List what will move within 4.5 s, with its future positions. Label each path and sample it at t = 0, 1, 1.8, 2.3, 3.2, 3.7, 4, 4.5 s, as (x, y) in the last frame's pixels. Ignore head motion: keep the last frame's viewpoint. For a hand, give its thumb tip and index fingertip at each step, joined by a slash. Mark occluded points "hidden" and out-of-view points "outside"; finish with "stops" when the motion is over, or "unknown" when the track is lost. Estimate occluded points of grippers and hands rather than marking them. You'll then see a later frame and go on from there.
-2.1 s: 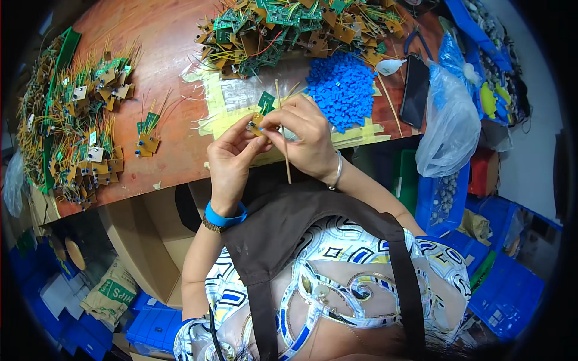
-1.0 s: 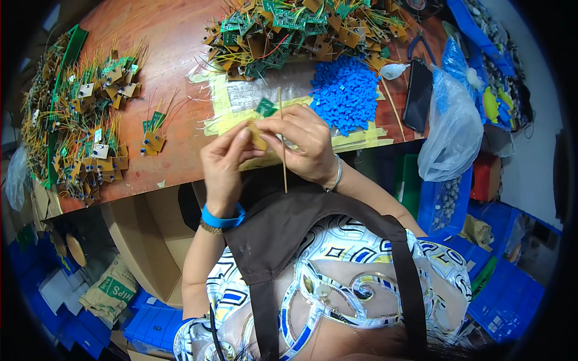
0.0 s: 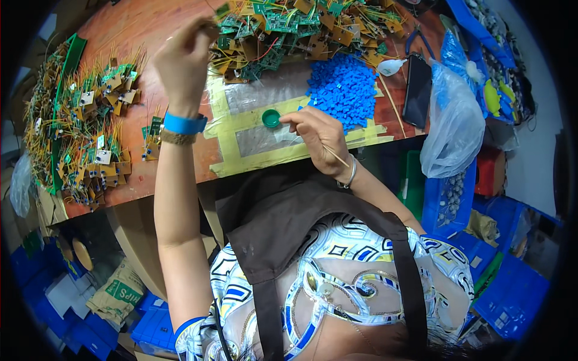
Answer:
thin wooden stick: (322, 145) (298, 146) (300, 150) (313, 87) (286, 135) (288, 137) stops
brown and green wired circuit board: (210, 29) (249, 136) (256, 129) (251, 128) (265, 134) (265, 135) stops
left hand: (199, 34)/(199, 20) (237, 131)/(234, 119) (252, 139)/(246, 118) (247, 138)/(241, 119) (268, 140)/(263, 122) (267, 141)/(264, 123) stops
right hand: (299, 127)/(287, 122) (294, 139)/(272, 138) (276, 143)/(272, 140) (311, 96)/(307, 88) (272, 134)/(270, 128) stops

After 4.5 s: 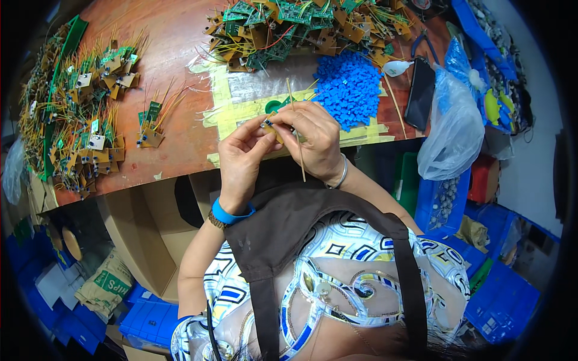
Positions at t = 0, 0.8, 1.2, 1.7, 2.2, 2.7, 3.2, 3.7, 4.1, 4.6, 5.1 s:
thin wooden stick: (296, 131) (299, 123) (306, 126) (303, 131) (326, 136) (314, 132) (310, 136) (303, 142) (321, 107) (320, 103) (298, 128)
brown and green wired circuit board: (272, 129) (175, 127) (153, 138) stops
brown and green wired circuit board: hidden hidden hidden hidden (179, 35) (218, 126) (264, 117) (265, 117) (257, 116) (262, 117) (273, 125)
left hand: (273, 133)/(272, 115) (170, 128)/(170, 119) (202, 58)/(204, 39) (244, 12)/outside (173, 43)/(157, 32) (208, 126)/(206, 115) (259, 125)/(252, 107) (260, 127)/(253, 107) (254, 126)/(247, 106) (261, 128)/(253, 107) (271, 131)/(268, 112)
right hand: (280, 125)/(280, 119) (279, 122)/(277, 111) (285, 123)/(284, 112) (286, 124)/(284, 115) (307, 121)/(293, 109) (296, 114)/(288, 120) (302, 121)/(280, 128) (285, 131)/(280, 130) (308, 108)/(312, 98) (304, 106)/(306, 98) (279, 124)/(277, 112)

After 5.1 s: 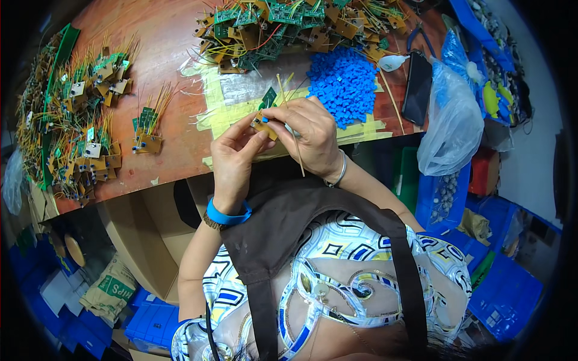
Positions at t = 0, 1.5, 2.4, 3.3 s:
thin wooden stick: (292, 128) (282, 128) (306, 127) (305, 136)
brown and green wired circuit board: (265, 127) (221, 131) (146, 145) (146, 145)
left hand: (265, 132)/(262, 113) (208, 129)/(213, 118) (217, 16)/(220, 8) (238, 125)/(233, 109)
right hand: (273, 125)/(270, 113) (261, 130)/(256, 116) (285, 125)/(283, 113) (298, 119)/(281, 124)

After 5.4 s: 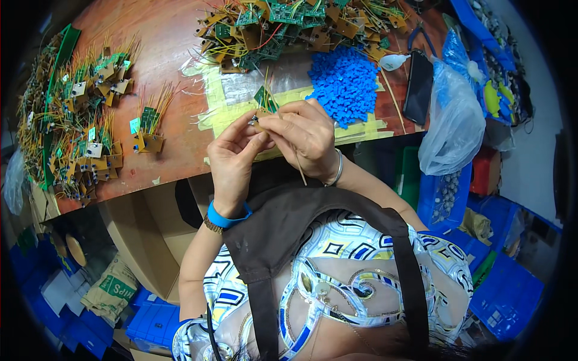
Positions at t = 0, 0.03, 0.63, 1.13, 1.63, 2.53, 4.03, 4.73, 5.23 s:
thin wooden stick: (287, 137) (288, 136) (282, 131) (291, 128) (290, 128) (289, 128) (304, 132) (236, 22) (280, 80)
brown and green wired circuit board: (261, 125) (261, 125) (262, 123) (264, 129) (265, 130) (147, 138) (140, 145) stops
brown and green wired circuit board: hidden hidden hidden hidden hidden hidden (179, 75) (156, 19) (166, 75)
left hand: (265, 134)/(258, 109) (266, 134)/(258, 109) (265, 135)/(259, 109) (266, 135)/(261, 112) (264, 133)/(263, 113) (143, 132)/(141, 125) (175, 80)/(166, 66) (150, 29)/(143, 19) (158, 79)/(162, 68)
right hand: (271, 133)/(268, 121) (271, 132)/(268, 120) (272, 132)/(268, 121) (272, 127)/(273, 116) (273, 124)/(271, 114) (272, 124)/(268, 113) (284, 126)/(280, 113) (240, 22)/outside (268, 101)/(265, 84)

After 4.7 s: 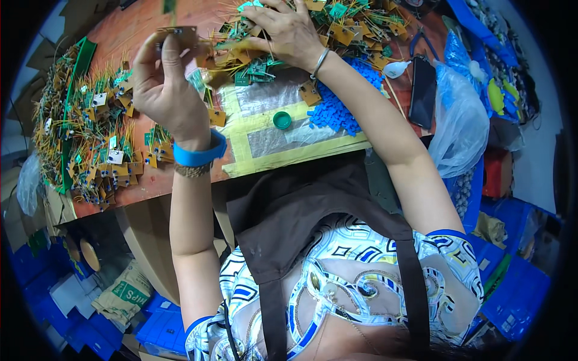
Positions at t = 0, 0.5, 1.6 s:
thin wooden stick: (248, 41) (291, 94) (323, 137)
brown and green wired circuit board: (177, 39) (187, 89) (233, 124)
left hand: (172, 47)/(165, 38) (180, 93)/(183, 83) (231, 129)/(222, 113)
right hand: (252, 40)/(248, 7) (281, 113)/(278, 97) (324, 125)/(303, 132)

